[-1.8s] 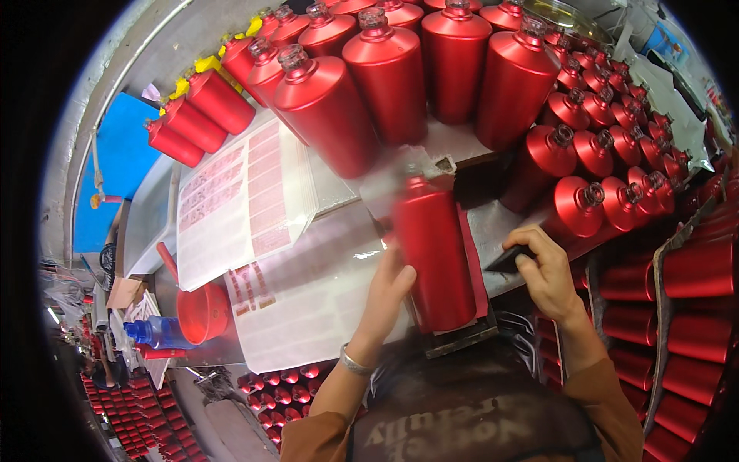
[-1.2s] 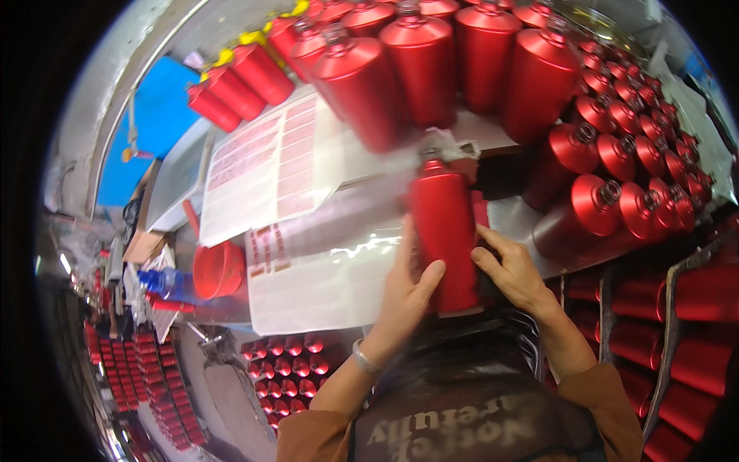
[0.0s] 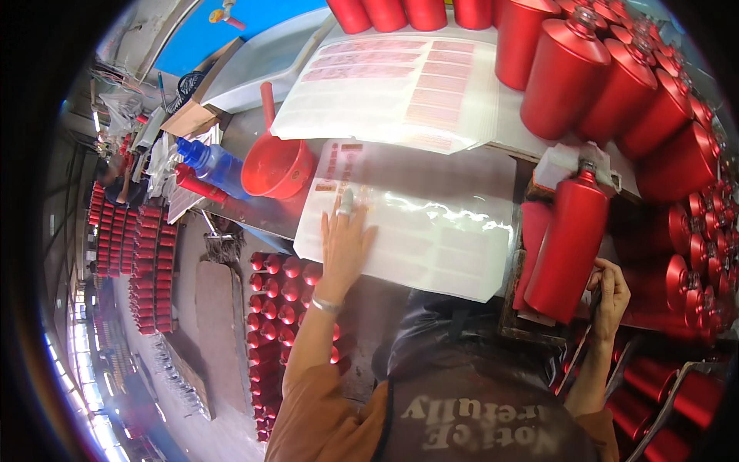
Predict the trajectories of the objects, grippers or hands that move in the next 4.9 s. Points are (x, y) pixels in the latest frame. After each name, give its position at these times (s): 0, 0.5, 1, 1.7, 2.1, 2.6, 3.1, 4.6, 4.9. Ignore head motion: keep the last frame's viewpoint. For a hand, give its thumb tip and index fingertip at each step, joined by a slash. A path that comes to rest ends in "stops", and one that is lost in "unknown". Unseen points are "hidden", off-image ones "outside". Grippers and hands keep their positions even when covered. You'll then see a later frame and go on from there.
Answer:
black squeegee card: (593, 300) (589, 314) (583, 317) (609, 303) (606, 289) hidden hidden hidden hidden
gold lettering decal: (364, 185) (363, 197) (355, 234) (543, 159) (592, 228) (576, 246) stops
left hand: (375, 231)/(364, 209) (384, 248)/(369, 220) (377, 276)/(374, 242) (505, 182)/(505, 181) (570, 273)/(576, 268) (570, 246)/(546, 185) (569, 250)/(539, 182) (567, 257)/(542, 185) (550, 260)/(536, 202)
right hand: (607, 269)/(595, 260) (603, 283)/(592, 275) (596, 288)/(586, 278) (621, 272)/(602, 291) (616, 245)/(596, 255) (589, 209)/(595, 192) (585, 207)/(598, 200) (591, 217)/(598, 197) (575, 276)/(585, 245)

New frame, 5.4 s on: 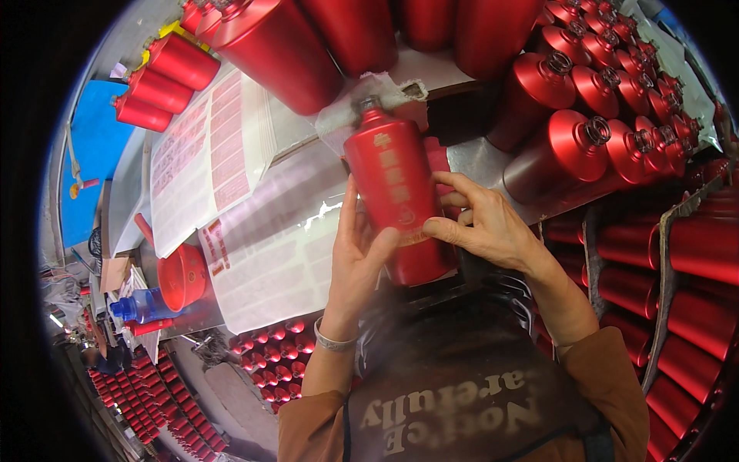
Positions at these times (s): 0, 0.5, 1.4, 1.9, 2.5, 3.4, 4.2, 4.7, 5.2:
black squeegee card: hidden (392, 123) (414, 133) (427, 139) (470, 229) (405, 129) (434, 312) (476, 258) (503, 219)
left hand: (396, 229)/(354, 175) (398, 226)/(361, 175) (307, 226)/(316, 202) (315, 221)/(329, 192) (383, 217)/(361, 180) (374, 226)/(366, 191) (422, 273)/(361, 210) (413, 273)/(371, 213) (175, 200)/(158, 203)
right hand: (429, 222)/(433, 177) (408, 120)/(377, 94) (400, 310)/(382, 299) (430, 175)/(424, 157) (469, 220)/(475, 206) (404, 115)/(392, 88) (455, 295)/(443, 287) (466, 205)/(449, 191) (501, 175)/(483, 177)

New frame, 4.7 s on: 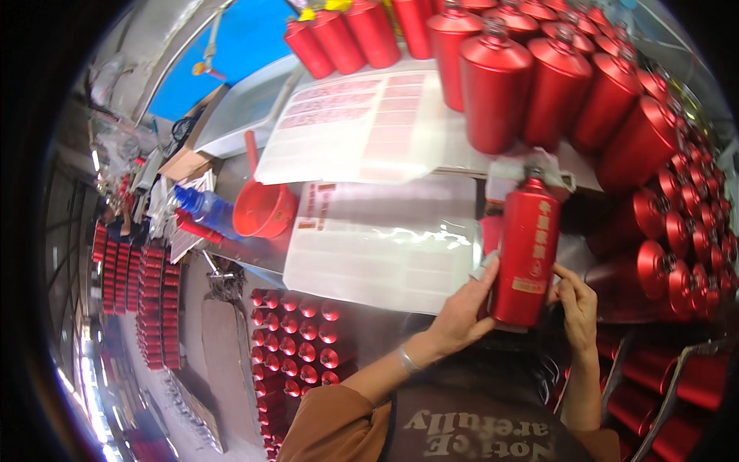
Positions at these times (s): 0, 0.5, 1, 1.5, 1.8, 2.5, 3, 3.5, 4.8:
black squeegee card: (550, 325) (575, 307) (572, 304) (575, 307) (576, 308) (581, 312) (600, 308) (593, 353) (573, 342)
pink patterned decal strip: (323, 117) (323, 117) (323, 117) (331, 117) (307, 135) (286, 150) (520, 226) (529, 310) (524, 306)
left hand: (494, 318)/(494, 254) (306, 143)/(285, 134) (263, 194)/(259, 198) (298, 131)/(294, 127) (285, 171)/(274, 169) (244, 162)/(248, 169) (551, 155)/(498, 156) (493, 297)/(482, 304) (498, 300)/(485, 244)
right hand: (559, 282)/(550, 266) (589, 271)/(574, 267) (581, 269)/(571, 267) (577, 274)/(571, 272) (573, 274)/(567, 271) (595, 270)/(581, 268) (549, 258)/(519, 212) (576, 319)/(572, 321) (571, 302)/(573, 303)

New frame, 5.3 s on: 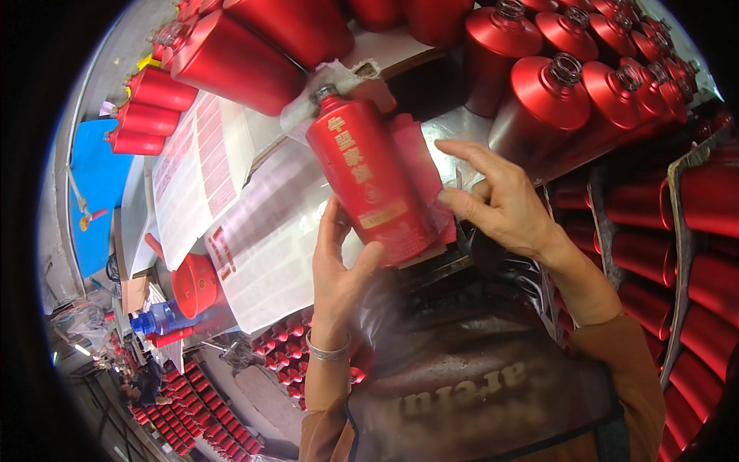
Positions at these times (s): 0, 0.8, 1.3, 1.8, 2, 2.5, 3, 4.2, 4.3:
black squeegee card: (485, 248) (463, 269) (459, 269) hidden hidden hidden hidden (466, 213) (459, 218)
pink patterned decal strip: (411, 233) (398, 240) (396, 241) (400, 237) (400, 236) (399, 236) (398, 238) (402, 233) (403, 233)
left hand: (379, 244)/(339, 193) (379, 241)/(340, 192) (379, 241)/(340, 190) (379, 239)/(341, 192) (379, 239)/(341, 194) (378, 243)/(341, 195) (373, 245)/(342, 196) (363, 247)/(343, 200) (363, 247)/(344, 200)
right hand: (445, 198)/(445, 143) (409, 225)/(418, 170) (408, 224)/(413, 168) (438, 256)/(433, 212) (439, 261)/(429, 218) (440, 260)/(431, 215) (438, 259)/(429, 208) (486, 189)/(468, 176) (471, 199)/(462, 178)

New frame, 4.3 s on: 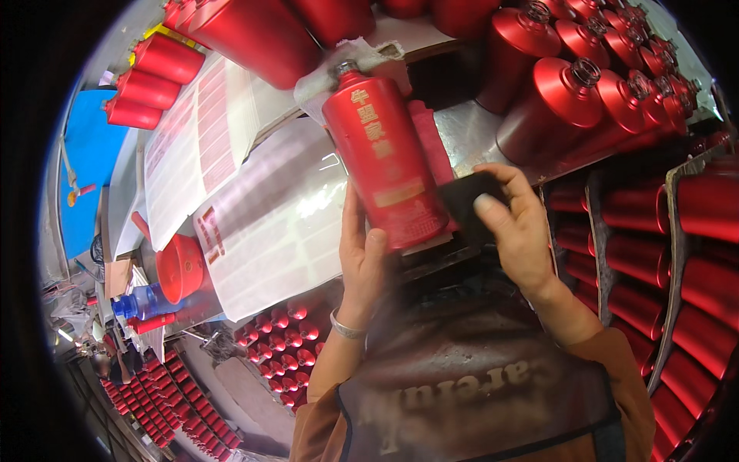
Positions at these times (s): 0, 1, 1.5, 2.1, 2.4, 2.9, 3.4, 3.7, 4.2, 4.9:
red bottle: (385, 162) (392, 154) (390, 155) (393, 158) (394, 152) (391, 153) (398, 147) (388, 155) (382, 160) (381, 159)
black squeegee card: (470, 206) (421, 216) (434, 234) (487, 228) (485, 246) (481, 276) (476, 303) (472, 317) hidden hidden
gold lettering decal: (381, 147) (409, 135) (405, 137) (381, 136) (366, 132) (365, 137) (347, 142) (376, 141) (403, 142) (405, 138)
pink patterned decal strip: (409, 219) (417, 208) (417, 213) (417, 216) (419, 208) (413, 207) (420, 194) (415, 216) stops
left hand: (370, 229)/(348, 182) (427, 232)/(362, 177) (419, 237)/(361, 179) (447, 231)/(352, 161) (445, 225)/(359, 164) (441, 223)/(368, 167) (437, 226)/(388, 179) (411, 237)/(356, 172) (428, 269)/(356, 210) (425, 267)/(367, 215)
right hand: (484, 187)/(474, 166) (430, 272)/(416, 240) (431, 238)/(427, 208) (478, 240)/(487, 194) (440, 259)/(475, 166) (433, 262)/(455, 163) (432, 264)/(412, 216) (419, 299)/(399, 305) (447, 226)/(449, 192) (437, 236)/(442, 185)

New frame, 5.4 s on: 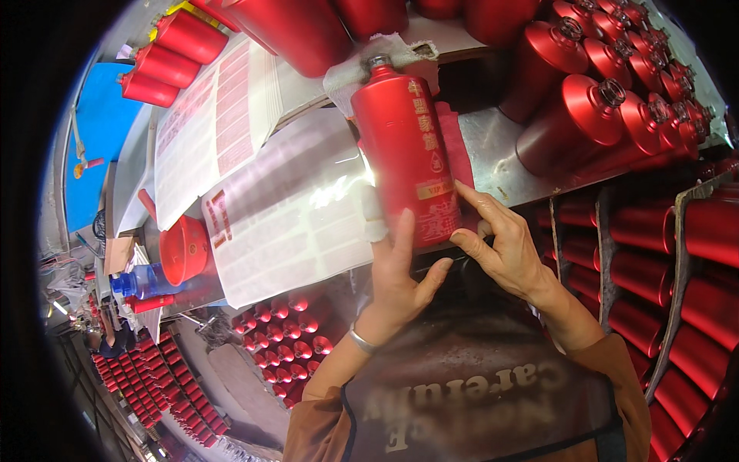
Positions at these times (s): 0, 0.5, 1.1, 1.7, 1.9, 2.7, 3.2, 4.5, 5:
black squeegee card: hidden hidden hidden hidden (488, 201) (472, 215) (481, 212) (485, 203) (496, 207)
gold lettering decal: (428, 139) (428, 140) (426, 139) (425, 140) (424, 140) (363, 153) (364, 128) hidden hidden
pink patterned decal strip: (434, 217) (432, 217) (432, 219) (434, 217) (433, 220) (409, 222) (430, 222) stops
left hand: (446, 258)/(402, 204) (432, 256)/(378, 205) (435, 255)/(392, 199) (430, 254)/(383, 192) (429, 241)/(382, 165) (425, 236)/(372, 171) (420, 229)/(418, 153) (428, 232)/(402, 162) (432, 236)/(354, 167)
right hand: (450, 237)/(460, 179) (453, 235)/(460, 185) (454, 236)/(461, 188) (471, 208)/(465, 183) (497, 188)/(492, 161) (477, 209)/(480, 188) (481, 215)/(490, 183) (489, 190)/(496, 169) (504, 192)/(506, 171)

